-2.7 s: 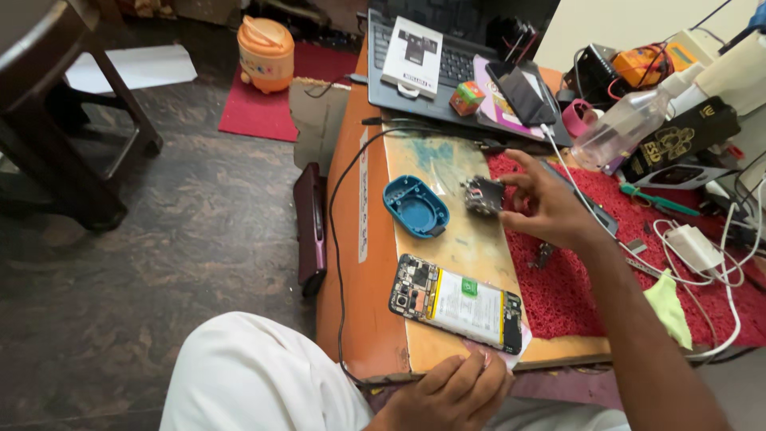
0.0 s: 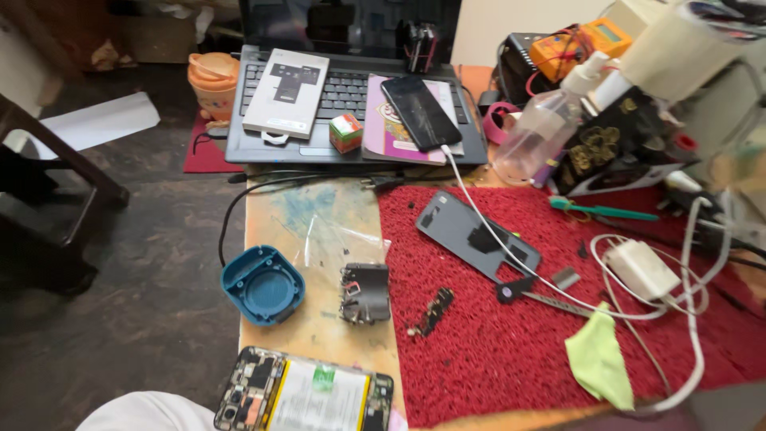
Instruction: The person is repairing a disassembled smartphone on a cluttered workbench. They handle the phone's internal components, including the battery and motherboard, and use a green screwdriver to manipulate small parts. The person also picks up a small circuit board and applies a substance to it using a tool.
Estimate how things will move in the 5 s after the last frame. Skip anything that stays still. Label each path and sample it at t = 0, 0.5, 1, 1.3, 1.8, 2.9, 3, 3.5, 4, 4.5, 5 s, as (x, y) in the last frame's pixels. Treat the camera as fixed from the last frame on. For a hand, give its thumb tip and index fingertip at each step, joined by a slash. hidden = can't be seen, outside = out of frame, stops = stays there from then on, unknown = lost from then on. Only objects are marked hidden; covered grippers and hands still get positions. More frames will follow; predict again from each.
tan card with teal label: hidden (406, 369) outside (355, 396) (381, 370) (401, 368) (406, 367) (416, 343) (403, 296) (436, 370) (434, 362)

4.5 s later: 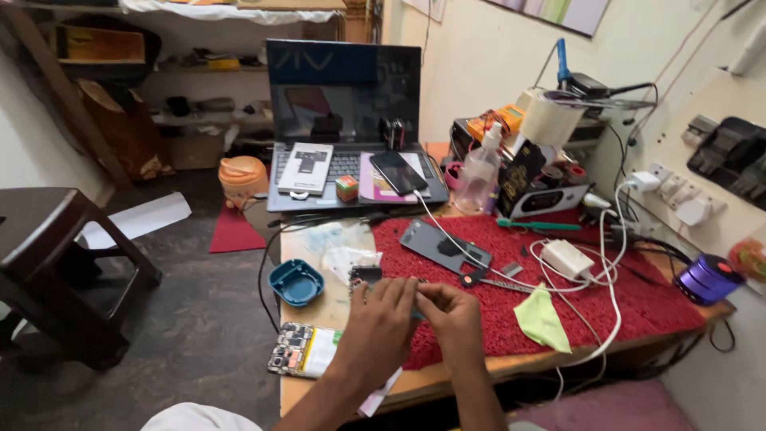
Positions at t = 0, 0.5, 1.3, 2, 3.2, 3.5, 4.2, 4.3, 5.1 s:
left hand: (411, 323)/(411, 277) (413, 324)/(415, 277) (428, 320)/(423, 277) (427, 323)/(427, 279) (416, 333)/(419, 289) (422, 332)/(428, 290) (427, 329)/(436, 291) (425, 331)/(437, 291) (431, 315)/(433, 286)
right hand: (417, 294)/(414, 287) (421, 288)/(421, 286) (433, 287)/(425, 290) (437, 292)/(432, 289) (430, 299)/(429, 288) (435, 300)/(435, 288) (438, 295)/(444, 286) (438, 296)/(443, 285) outside

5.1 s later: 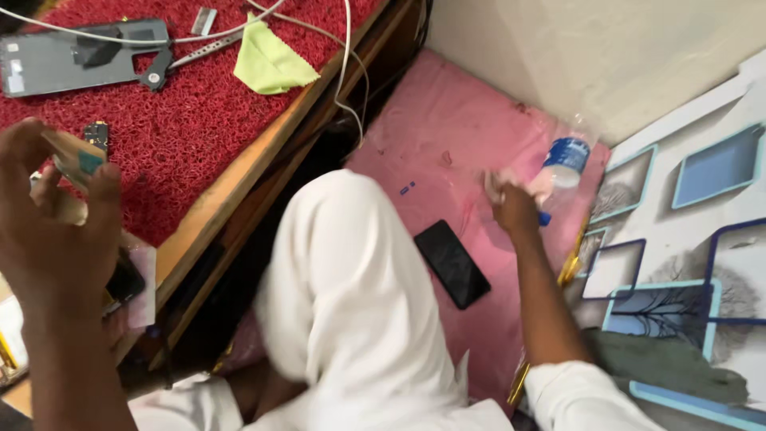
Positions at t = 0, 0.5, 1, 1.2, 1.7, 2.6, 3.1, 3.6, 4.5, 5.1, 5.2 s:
tan card with teal label: (72, 168) (13, 172) outside outside outside outside outside outside (1, 159) (11, 160) (13, 160)
lime green screwdriver: hidden hidden hidden hidden hidden (82, 44) outside outside (14, 12) (19, 20) (21, 23)
light green cloth: (270, 61) (270, 61) (252, 55) (261, 24) outside stops
beige rag: (512, 186) (511, 210) (511, 210) hidden hidden hidden hidden hidden hidden hidden hidden
left hand: (109, 179)/(47, 141) (47, 174)/outside (38, 175)/outside (25, 171)/outside (33, 167)/outside (31, 185)/outside (32, 175)/outside (34, 174)/outside (45, 177)/outside (52, 180)/outside (53, 179)/(1, 158)
right hand: (494, 206)/(498, 185) (419, 254)/(438, 228) (255, 85)/(265, 59) (271, 4)/(272, 4) outside (133, 43)/(116, 33) outside outside outside (12, 4)/outside (11, 7)/outside

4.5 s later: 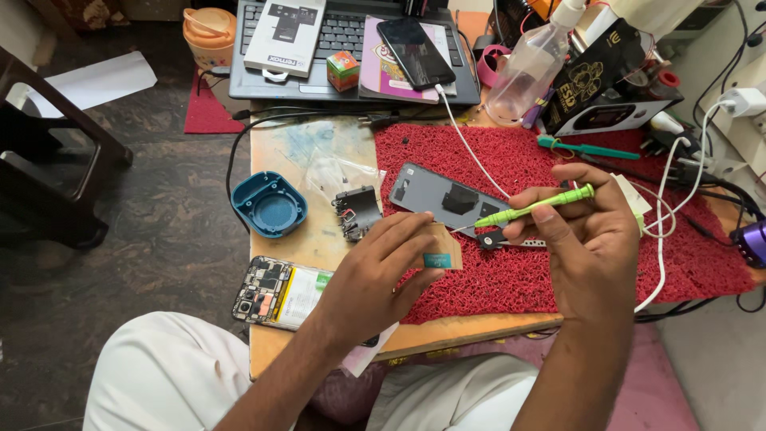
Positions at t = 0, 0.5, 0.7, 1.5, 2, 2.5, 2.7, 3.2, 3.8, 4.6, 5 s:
tan card with teal label: (433, 249) (435, 252) (435, 252) (437, 266) (440, 257) (440, 188) (440, 192) (442, 197) (448, 215) (449, 210) (439, 207)
lime green screwdriver: (529, 208) (523, 209) (521, 209) (491, 216) (479, 203) (469, 144) (468, 149) (468, 155) (460, 163) (510, 179) (530, 196)
left hand: (441, 276)/(430, 244) (440, 278)/(430, 246) (441, 278)/(431, 245) (438, 290)/(438, 255) (435, 277)/(442, 246) (430, 206)/(446, 181) (423, 206)/(445, 186) (421, 205)/(447, 194) (423, 212)/(454, 212) (430, 211)/(455, 212) (418, 211)/(447, 206)
right hand: (538, 205)/(555, 173) (533, 206)/(549, 173) (530, 205)/(547, 173) (504, 204)/(502, 174) (488, 188)/(480, 162) (478, 122)/(465, 107) (477, 127)/(465, 113) (475, 126)/(462, 116) (456, 137)/(441, 125) (524, 164)/(529, 145) (532, 190)/(562, 165)

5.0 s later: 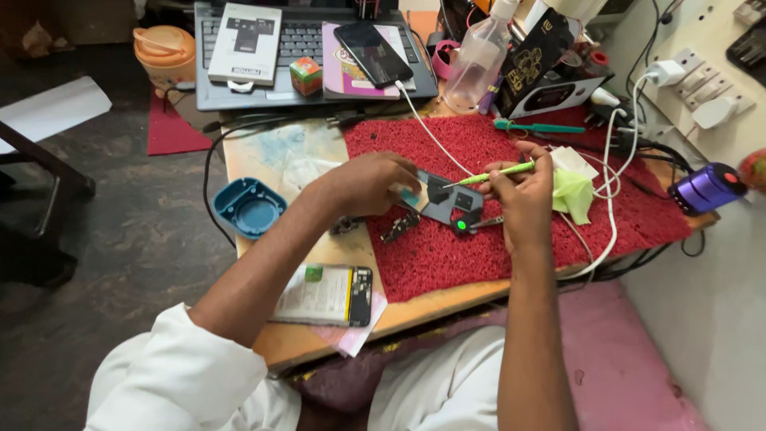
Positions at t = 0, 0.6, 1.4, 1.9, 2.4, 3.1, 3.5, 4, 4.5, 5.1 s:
lime green screwdriver: (492, 175) (477, 171) (434, 207) (448, 201) (439, 231) (403, 271) (425, 277) (451, 255) (443, 268) (438, 264)
left hand: (393, 197)/(419, 190) (292, 285)/(301, 258) (370, 235)/(370, 219) (368, 221)/(368, 203) (345, 220)/(336, 210) (317, 254)/(309, 241) (337, 274)/(334, 250) (364, 340)/(359, 306) (370, 346)/(371, 305) (373, 328)/(374, 301)
right hand: (493, 170)/(516, 145) (481, 166)/(495, 133) (447, 202)/(458, 176) (454, 203)/(474, 175) (443, 238)/(478, 210) (405, 276)/(448, 244) (422, 284)/(462, 253) (450, 257)/(480, 226) (441, 272)/(466, 234) (429, 280)/(448, 233)

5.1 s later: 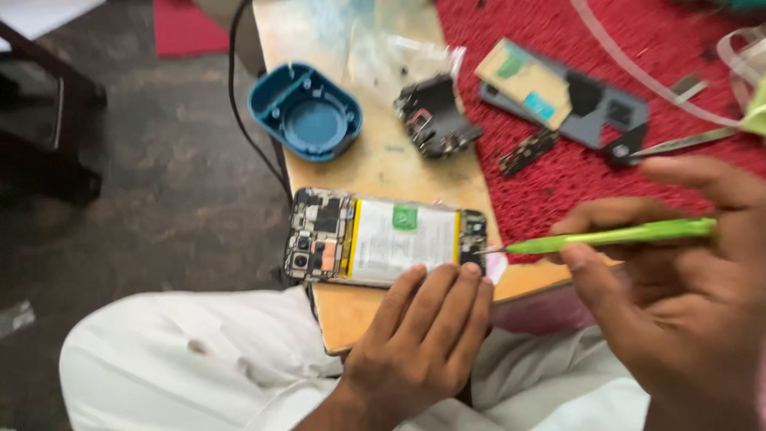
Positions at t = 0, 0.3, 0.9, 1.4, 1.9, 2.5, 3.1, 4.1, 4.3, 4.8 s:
lime green screwdriver: (602, 237) (587, 245) (575, 246) (550, 245) (544, 251) (529, 251) (533, 253) (528, 234) (512, 253) (515, 239)
left hand: (474, 325)/(477, 286) (470, 310)/(475, 278) (469, 306)/(467, 275) (465, 305)/(462, 276) (469, 310)/(466, 277) (464, 318)/(465, 277) (467, 317)/(467, 279) (462, 317)/(463, 277) (461, 318)/(461, 279) (458, 325)/(460, 277)
right hand: (577, 261)/(634, 185) (557, 255)/(583, 204) (547, 263)/(603, 179) (531, 262)/(574, 199) (521, 268)/(559, 237) (507, 271)/(543, 256) (497, 253)/(519, 232) (505, 256)/(548, 230) (500, 263)/(537, 249) (501, 252)/(516, 211)

